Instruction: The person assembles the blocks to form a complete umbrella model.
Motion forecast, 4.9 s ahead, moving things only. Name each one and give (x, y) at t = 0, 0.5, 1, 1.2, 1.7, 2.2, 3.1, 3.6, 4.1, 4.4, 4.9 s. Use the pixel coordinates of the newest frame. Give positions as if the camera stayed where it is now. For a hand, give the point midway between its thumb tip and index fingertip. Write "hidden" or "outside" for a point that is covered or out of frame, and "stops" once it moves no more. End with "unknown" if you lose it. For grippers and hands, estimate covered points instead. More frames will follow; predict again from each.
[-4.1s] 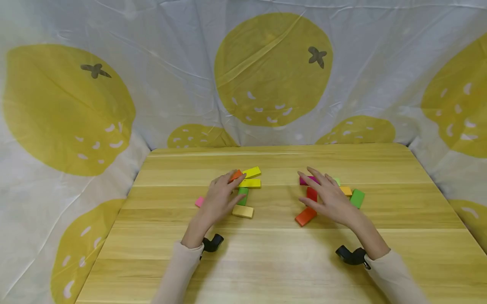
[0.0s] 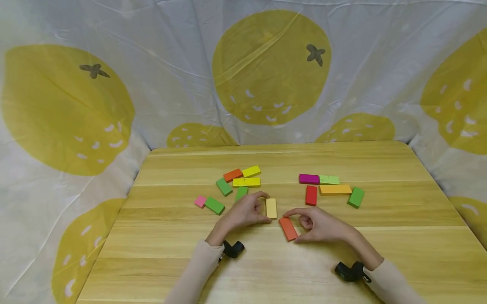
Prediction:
orange-red block: (288, 228) (282, 230) (278, 231) (277, 230) (277, 229) (277, 230) (277, 229) (274, 226) (272, 221) stops
red block: (311, 195) (311, 195) (311, 195) (311, 195) (311, 195) (311, 195) (309, 197) (296, 210) (278, 241) (274, 245) (274, 245)
left hand: (266, 210) (267, 208) (270, 206) (270, 207) (270, 206) (272, 214) (274, 219) (272, 216) (269, 211) stops
right hand: (284, 231) (278, 232) (271, 234) (270, 234) (270, 232) (299, 200) (305, 198) (292, 212) (272, 242) (268, 247) (268, 248)

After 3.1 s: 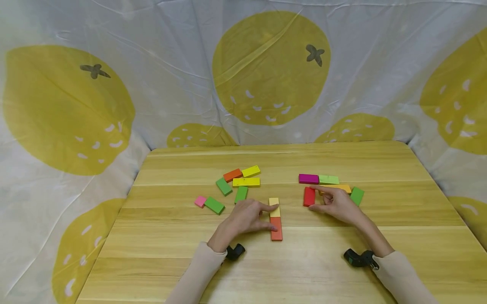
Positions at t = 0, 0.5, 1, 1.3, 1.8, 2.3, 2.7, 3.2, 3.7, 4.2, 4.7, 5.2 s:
red block: (309, 197) (296, 210) (278, 240) (274, 244) (273, 244) (272, 246) (272, 246) (272, 246) stops
long light orange block: (335, 187) (335, 187) (335, 187) (335, 187) (335, 187) (335, 187) (335, 187) (335, 187) (334, 190) (333, 193) (334, 193) (324, 196)
right hand: (305, 198) (292, 211) (272, 241) (268, 247) (267, 248) (267, 250) (266, 250) (297, 207) (332, 190) (331, 194) (331, 195) (319, 197)

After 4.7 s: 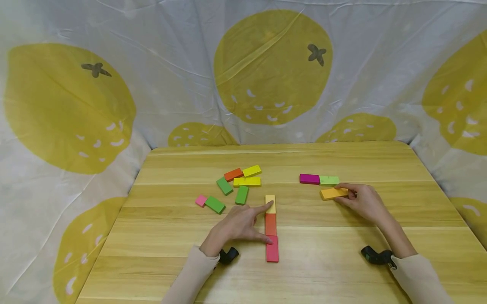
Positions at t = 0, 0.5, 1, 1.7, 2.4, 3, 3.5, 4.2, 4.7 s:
long light orange block: (335, 193) (325, 196) (323, 197) (294, 191) (284, 191) stops
left hand: (269, 224) (269, 219) (267, 214) stops
right hand: (332, 195) (319, 197) (317, 198) (287, 193) (277, 192) (277, 192) (276, 192) (274, 192) (274, 196)

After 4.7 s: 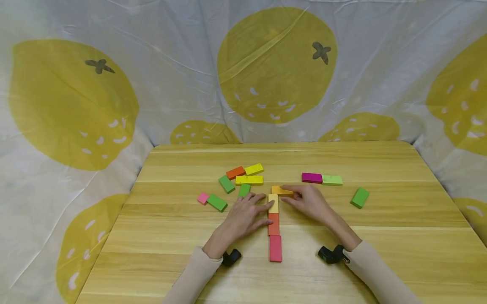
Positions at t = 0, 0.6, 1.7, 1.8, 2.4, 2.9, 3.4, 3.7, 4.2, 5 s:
left hand: (269, 213) (269, 213) (269, 212) (269, 212) (269, 213) (269, 213) (269, 213) (269, 213) (269, 211) (236, 177)
right hand: (276, 195) (276, 245) (272, 250) (272, 250) (281, 218) (276, 195) (275, 195) (273, 199) (273, 208) (272, 209)

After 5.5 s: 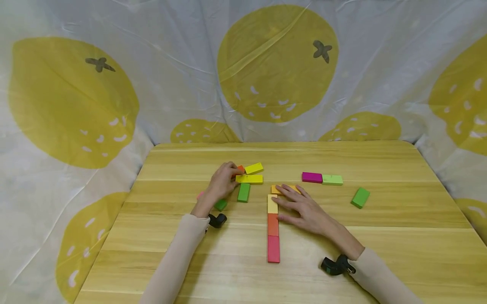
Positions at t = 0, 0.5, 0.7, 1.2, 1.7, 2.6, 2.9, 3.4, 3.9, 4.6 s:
long yellow block: (250, 179) (250, 179) (250, 179) (263, 180) (263, 186) (257, 188) stops
left hand: (237, 179) (237, 180) (237, 180) (249, 184) (250, 189) (244, 189) stops

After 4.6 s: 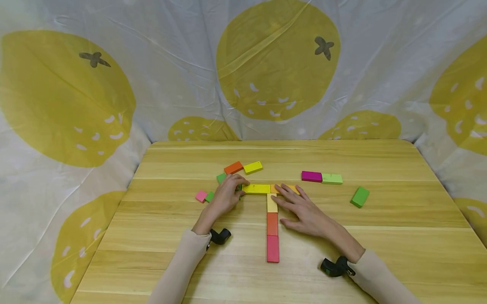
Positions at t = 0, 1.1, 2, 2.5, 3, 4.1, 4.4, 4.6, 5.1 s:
left hand: (242, 189) (242, 189) (242, 189) (247, 191) (259, 197) (269, 207) unknown

